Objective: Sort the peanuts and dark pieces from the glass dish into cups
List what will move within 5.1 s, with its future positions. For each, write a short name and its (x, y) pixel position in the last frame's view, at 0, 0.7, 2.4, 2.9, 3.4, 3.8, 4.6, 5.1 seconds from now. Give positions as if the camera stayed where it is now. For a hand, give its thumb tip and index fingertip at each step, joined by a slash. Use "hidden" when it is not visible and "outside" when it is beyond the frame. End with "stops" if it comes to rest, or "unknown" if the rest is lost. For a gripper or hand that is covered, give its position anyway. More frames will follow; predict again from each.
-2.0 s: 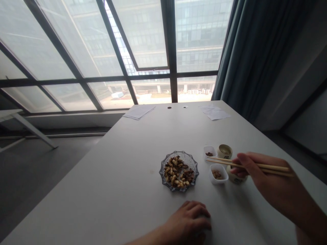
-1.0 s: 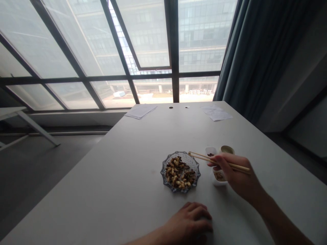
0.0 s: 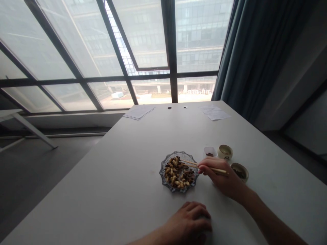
pair of wooden chopsticks: (203, 167) (221, 164) (200, 166) (206, 162) (203, 164) stops
right hand: (198, 165)/(200, 175) (215, 157)/(212, 169) (197, 159)/(196, 170) (204, 152)/(200, 161) (199, 158)/(199, 169) (198, 158)/(199, 168) (201, 155)/(198, 163) (200, 156)/(198, 164)

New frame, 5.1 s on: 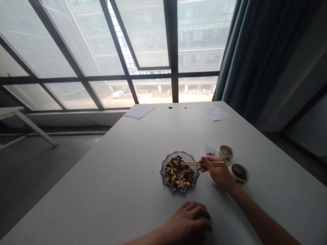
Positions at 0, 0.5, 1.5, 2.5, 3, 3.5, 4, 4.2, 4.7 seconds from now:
pair of wooden chopsticks: (203, 164) (207, 161) (207, 162) (205, 162) (203, 163) (206, 162) (230, 160) (293, 175) (297, 205)
small dark piece: hidden hidden hidden hidden hidden (184, 163) (192, 158) (226, 151) (238, 169)
left hand: (207, 238)/(210, 232) (207, 239)/(211, 232) (206, 240)/(211, 233) (208, 239)/(211, 233) (207, 239)/(211, 232) (207, 240)/(210, 232) (207, 238)/(210, 231) (202, 235)/(210, 231) (197, 231)/(212, 232)
right hand: (201, 156)/(198, 164) (204, 154)/(201, 161) (203, 156)/(203, 163) (203, 156)/(201, 163) (201, 158)/(201, 164) (205, 152)/(203, 161) (239, 151)/(233, 157) (300, 165)/(287, 170) (312, 202)/(295, 200)

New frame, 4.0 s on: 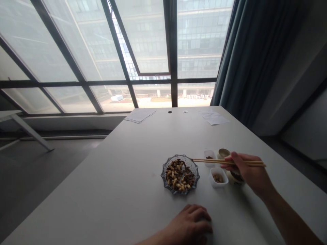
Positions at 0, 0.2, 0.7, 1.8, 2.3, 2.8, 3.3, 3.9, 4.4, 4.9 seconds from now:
pair of wooden chopsticks: (228, 162) (285, 174) (291, 204) (204, 178) (267, 204) (211, 180) (219, 180) (271, 202) (206, 175) (198, 174)
small dark piece: (192, 160) (224, 154) (235, 170) hidden hidden hidden hidden hidden hidden hidden
pale peanut: hidden hidden hidden (181, 165) (218, 167) hidden hidden hidden hidden hidden
left hand: (207, 241)/(210, 234) (202, 238)/(211, 234) (198, 234)/(212, 234) (207, 243)/(212, 234) (205, 240)/(212, 235) (207, 242)/(212, 235) (207, 243)/(212, 236) (204, 241)/(212, 236) (207, 244)/(212, 236) (210, 244)/(212, 236)
right hand: (236, 152)/(231, 158) (291, 165)/(280, 170) (304, 199)/(289, 199) (205, 176)/(200, 183) (270, 196)/(259, 196) (212, 175)/(207, 181) (221, 174)/(213, 176) (267, 192)/(259, 191) (203, 170)/(200, 179) (193, 169)/(193, 178)

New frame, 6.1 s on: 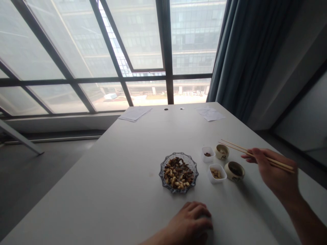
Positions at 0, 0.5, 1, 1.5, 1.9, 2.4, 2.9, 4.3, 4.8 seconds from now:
pair of wooden chopsticks: (256, 157) (198, 168) (193, 168) (247, 171) (269, 190) (211, 170) (200, 166) (202, 166) (206, 164)
right hand: (250, 148)/(247, 152) (192, 166)/(193, 174) (189, 166)/(190, 174) (243, 165)/(236, 168) (263, 182)/(256, 186) (206, 165)/(205, 174) (196, 158)/(197, 172) (196, 158)/(202, 174) (200, 156)/(204, 172)

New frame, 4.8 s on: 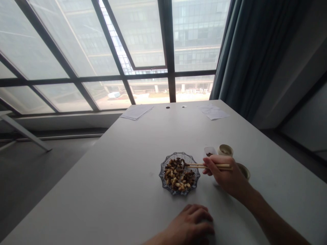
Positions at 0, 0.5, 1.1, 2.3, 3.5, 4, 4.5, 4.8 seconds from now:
pair of wooden chopsticks: (208, 166) (205, 166) (204, 168) (203, 168) (225, 161) (203, 167) (246, 153) (239, 151)
small dark reddish piece: hidden hidden hidden hidden hidden (185, 164) (209, 145) hidden
right hand: (202, 157)/(206, 173) (199, 158)/(204, 173) (200, 158)/(206, 175) (198, 160)/(202, 176) (218, 151)/(218, 167) (197, 159)/(203, 175) (237, 141)/(232, 150) (232, 142)/(232, 156)

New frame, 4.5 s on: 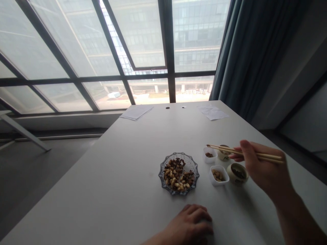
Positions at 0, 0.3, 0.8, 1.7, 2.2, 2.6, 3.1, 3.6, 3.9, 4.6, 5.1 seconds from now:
pair of wooden chopsticks: (244, 153) (238, 152) (202, 166) (246, 151) (214, 160) (200, 164) (217, 157) (238, 151) (222, 157) (199, 170) (210, 166)
small dark reddish piece: hidden hidden (184, 164) (211, 144) hidden hidden hidden hidden hidden hidden hidden
small dark reddish piece: hidden hidden hidden hidden hidden (182, 161) (187, 147) hidden hidden hidden hidden
right hand: (235, 142)/(231, 151) (230, 142)/(231, 157) (195, 162)/(201, 174) (239, 140)/(235, 150) (210, 157)/(212, 168) (195, 163)/(197, 170) (214, 152)/(211, 161) (229, 143)/(231, 156) (216, 151)/(215, 163) (193, 164)/(198, 177) (204, 160)/(206, 174)

